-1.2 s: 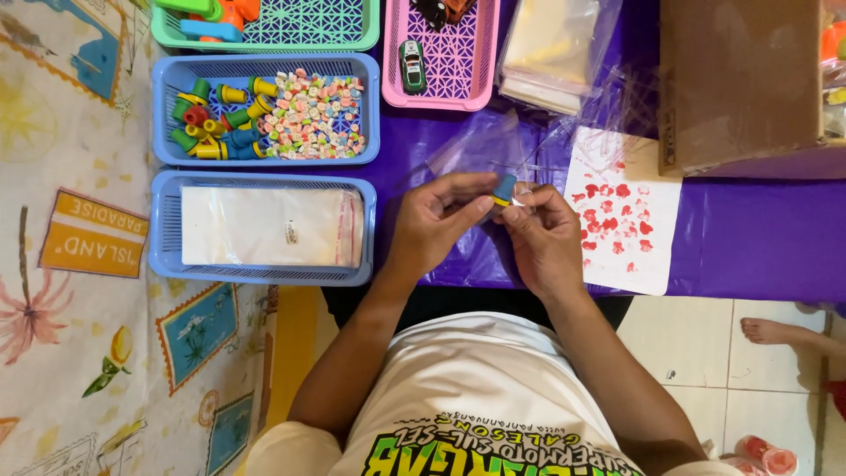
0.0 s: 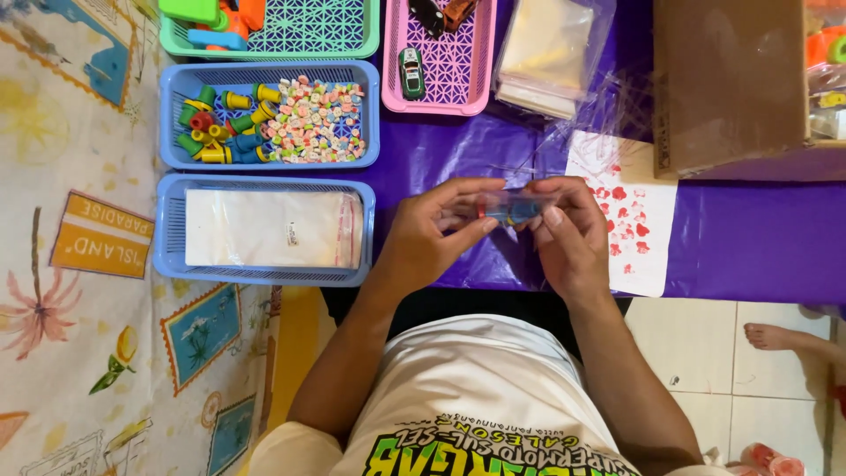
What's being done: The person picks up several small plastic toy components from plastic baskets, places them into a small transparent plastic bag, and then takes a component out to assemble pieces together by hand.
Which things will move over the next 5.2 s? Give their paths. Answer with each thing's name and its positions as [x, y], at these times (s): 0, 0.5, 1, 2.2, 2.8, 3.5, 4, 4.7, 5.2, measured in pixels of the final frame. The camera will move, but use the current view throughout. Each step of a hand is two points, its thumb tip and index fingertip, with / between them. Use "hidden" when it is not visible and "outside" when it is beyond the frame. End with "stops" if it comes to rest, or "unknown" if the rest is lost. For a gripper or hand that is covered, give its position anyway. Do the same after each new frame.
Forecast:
small transparent plastic bag: [516, 202] [511, 203] [512, 199] [530, 187] [531, 190] [514, 196] [520, 194] [515, 198] [513, 195]
blue toy stamp with red rim: [493, 210] [495, 212] [493, 216] [500, 195] [505, 193] [490, 206] stops
left hand: [498, 223]/[500, 181] [495, 215]/[500, 179] [490, 210]/[491, 175] [478, 191]/[478, 172] [506, 218]/[487, 179] [491, 212]/[492, 188] [498, 209]/[490, 184] [494, 213]/[491, 183] [476, 199]/[481, 186]
right hand: [549, 208]/[542, 189] [534, 206]/[532, 199] [530, 208]/[536, 193] [550, 194]/[547, 197] [552, 194]/[552, 196] [525, 207]/[536, 206] [523, 217]/[534, 212] [539, 207]/[547, 200] [549, 206]/[550, 198]

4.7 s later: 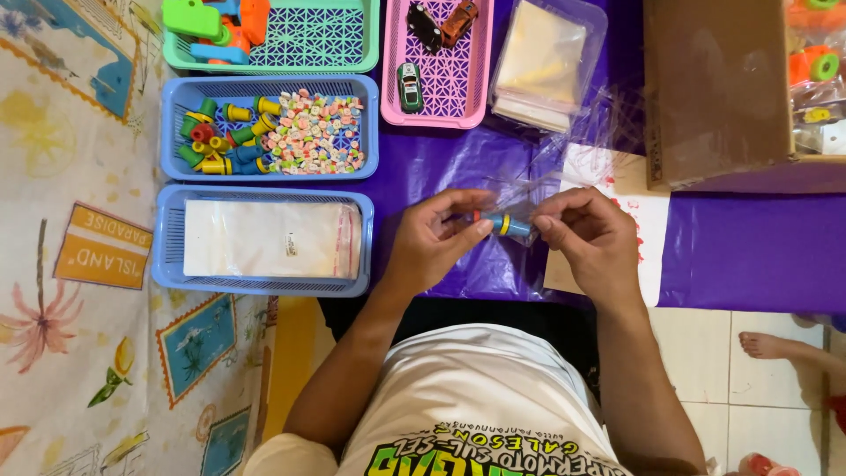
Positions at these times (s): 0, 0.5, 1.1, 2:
blue toy stamp with yellow rim: [516, 229] [518, 228] [534, 230] [530, 244]
blue toy stamp with red rim: [489, 219] [490, 221] [507, 221] [502, 237]
left hand: [492, 224]/[490, 195] [475, 210]/[480, 197] [495, 234]/[489, 198] [498, 218]/[498, 197]
right hand: [536, 218]/[545, 212] [546, 217]/[547, 209] [561, 207]/[557, 208] [552, 221]/[551, 223]

